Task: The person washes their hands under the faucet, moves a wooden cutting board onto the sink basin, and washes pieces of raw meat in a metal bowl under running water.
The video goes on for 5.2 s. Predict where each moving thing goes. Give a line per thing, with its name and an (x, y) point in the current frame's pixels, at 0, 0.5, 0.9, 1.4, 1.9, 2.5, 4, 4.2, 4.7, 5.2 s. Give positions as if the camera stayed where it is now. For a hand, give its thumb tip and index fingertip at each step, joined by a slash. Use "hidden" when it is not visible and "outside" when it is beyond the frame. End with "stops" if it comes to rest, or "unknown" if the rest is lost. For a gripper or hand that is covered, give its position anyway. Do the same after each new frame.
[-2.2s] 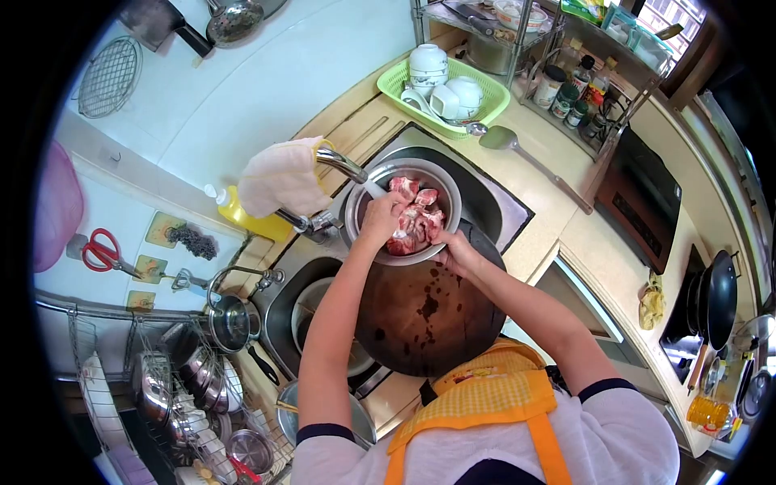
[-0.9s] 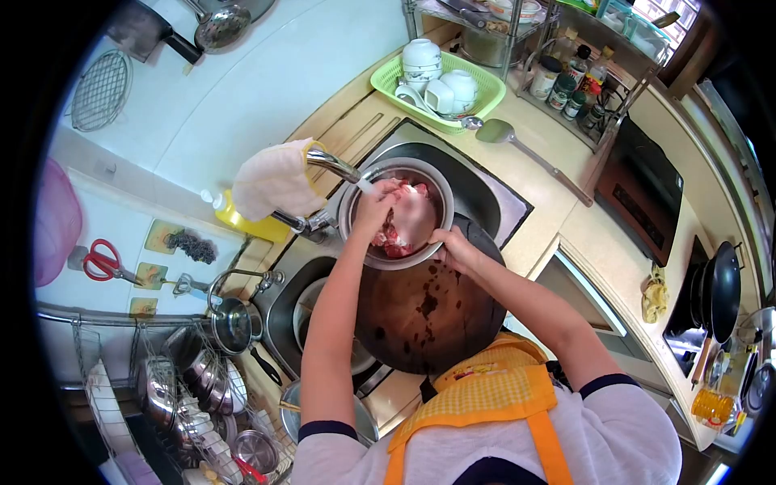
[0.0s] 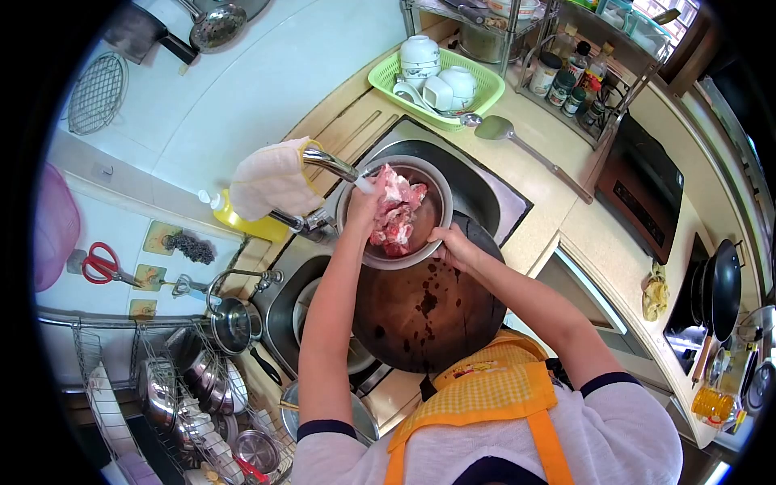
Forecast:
metal bowl: (394, 212) (395, 212) (395, 212) (394, 213) (395, 213) (396, 212) (397, 212) (398, 211) (399, 208) (409, 192)
raw meat pieces: (396, 210) (396, 214) (395, 215) (399, 218) (403, 211) (405, 214) (398, 215) (399, 215) (402, 212) (421, 191)
left hand: (386, 179)/(386, 184) (388, 177)/(390, 183) (384, 181)/(379, 179) (398, 202)/(395, 185) (411, 228)/(415, 209) (402, 202)/(396, 181) (334, 197)/(329, 197) (335, 193)/(327, 189) (313, 202)/(307, 194) (419, 200)/(410, 167)
right hand: (429, 234)/(424, 227) (430, 234)/(426, 226) (430, 236)/(425, 227) (429, 234)/(427, 227) (430, 236)/(428, 223) (430, 235)/(428, 223) (431, 235)/(431, 223) (430, 235)/(433, 224) (432, 234)/(428, 223) (446, 216)/(441, 206)

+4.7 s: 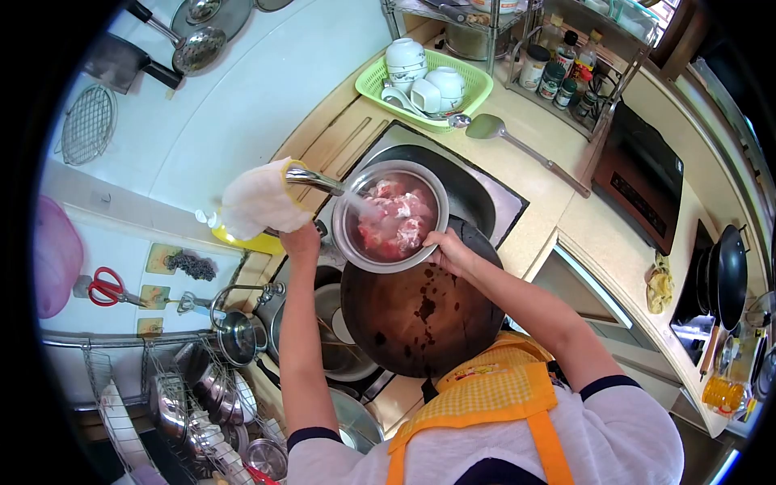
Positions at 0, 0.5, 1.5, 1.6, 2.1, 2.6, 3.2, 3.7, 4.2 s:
metal bowl: (390, 216) (399, 199) (416, 155) (413, 150) (400, 135) (396, 184) (387, 214) stops
raw meat pieces: (394, 219) (411, 197) (426, 152) (423, 146) (403, 129) (405, 188) (387, 218) (386, 222) (397, 226)
left hand: (307, 214)/(301, 207) (410, 206)/(399, 175) (445, 160)/(406, 133) (444, 152)/(404, 128) (426, 130)/(392, 118) (416, 192)/(393, 161) (316, 229)/(310, 231) (322, 231)/(317, 225) (398, 202)/(396, 190)
right hand: (425, 240)/(421, 229) (437, 222)/(433, 211) (441, 164)/(447, 148) (441, 159)/(445, 135) (427, 152)/(445, 106) (427, 205)/(425, 193) (421, 238)/(415, 231) stops

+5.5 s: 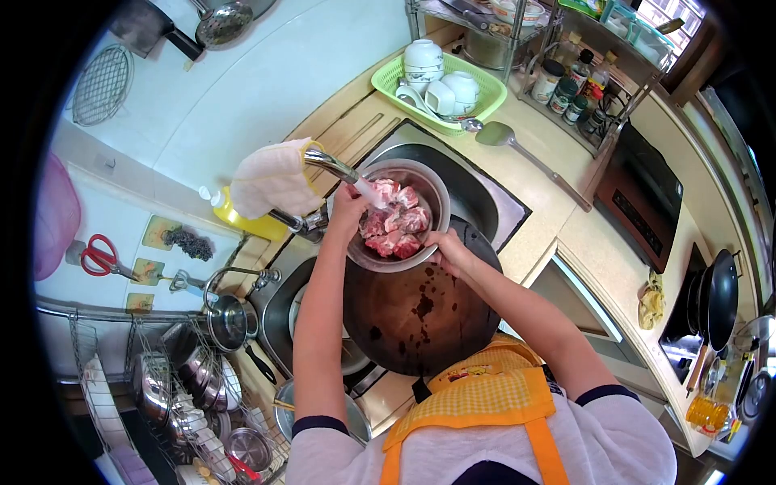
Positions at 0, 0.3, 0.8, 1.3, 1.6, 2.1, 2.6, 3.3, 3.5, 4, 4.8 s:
left hand: (375, 195)/(367, 180) (374, 187)/(365, 175) (418, 236)/(426, 219) (377, 192)/(379, 182) (378, 193)/(377, 186) (402, 204)/(404, 199) (406, 230)/(403, 208) (375, 192)/(375, 185) (386, 202)/(382, 186) (383, 200)/(382, 189) (373, 196)/(368, 188)

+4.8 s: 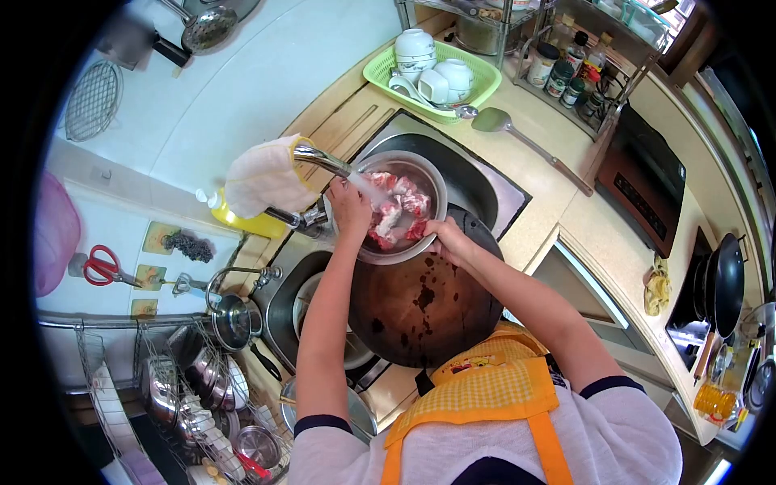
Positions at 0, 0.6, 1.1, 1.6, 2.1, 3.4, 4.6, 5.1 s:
metal bowl: (389, 207) (390, 209) (390, 208) (390, 208) (390, 208) (390, 208) (390, 190) (394, 170)
raw meat pieces: (395, 210) (403, 212) (402, 212) (400, 210) (402, 210) (401, 210) (399, 195) (406, 175)
left hand: (369, 189)/(363, 181) (408, 204)/(401, 197) (390, 217)/(380, 205) (374, 185)/(370, 180) (390, 216)/(384, 201) (392, 209)/(391, 189) (411, 179)/(395, 160) (416, 165)/(405, 146)
right hand: (425, 230)/(416, 222) (424, 232)/(416, 221) (426, 231)/(419, 220) (424, 230)/(421, 219) (424, 230)/(422, 219) (426, 230)/(421, 219) (423, 202)/(419, 198) (418, 176)/(415, 173)

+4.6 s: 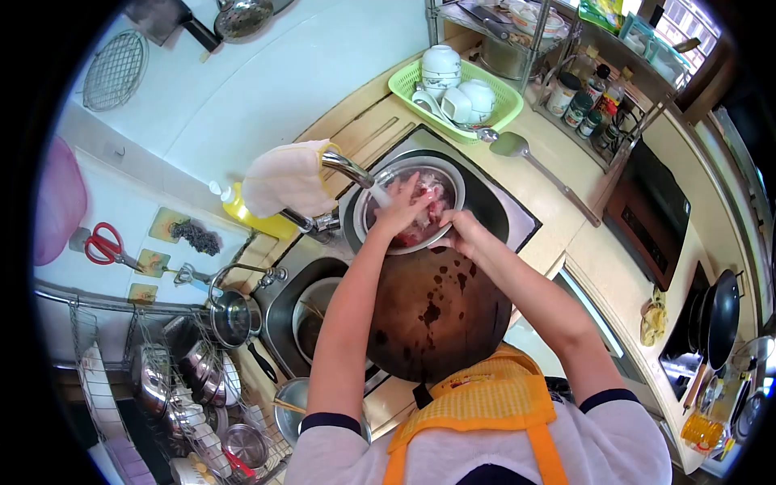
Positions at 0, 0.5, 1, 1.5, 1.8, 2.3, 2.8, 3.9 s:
metal bowl: (409, 205) (414, 186) (407, 184) (400, 182) (398, 183) (397, 184) (399, 204) (403, 224)
raw meat pieces: (416, 211) (424, 192) (419, 188) (414, 185) (414, 184) (414, 185) (407, 209) (404, 225)
left hand: (429, 197)/(415, 175) (435, 183)/(425, 162) (429, 178)/(423, 159) (423, 173)/(417, 154) (420, 176)/(415, 158) (418, 178)/(414, 161) (405, 206)/(401, 184) (392, 201)/(391, 189)
right hand: (440, 221)/(436, 216) (438, 194)/(434, 191) (426, 185)/(423, 183) (418, 181)/(414, 176) (412, 182)/(412, 179) (411, 185)/(408, 178) (436, 222)/(426, 220) (438, 249)/(429, 238)

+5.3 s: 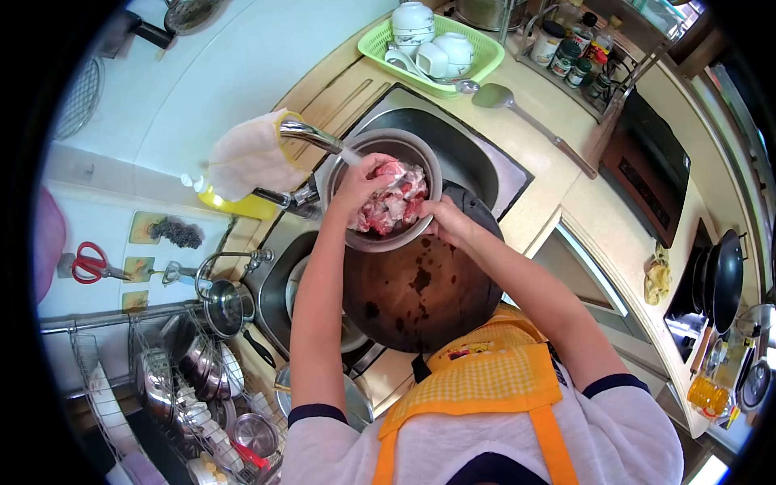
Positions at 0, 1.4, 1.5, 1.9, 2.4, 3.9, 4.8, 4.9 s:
left hand: (394, 177)/(392, 166) (377, 169)/(375, 163) (371, 175)/(367, 166) (371, 163)/(367, 160) (394, 167)/(393, 160) (375, 171)/(370, 172) (372, 181)/(375, 166) (377, 188)/(383, 174)

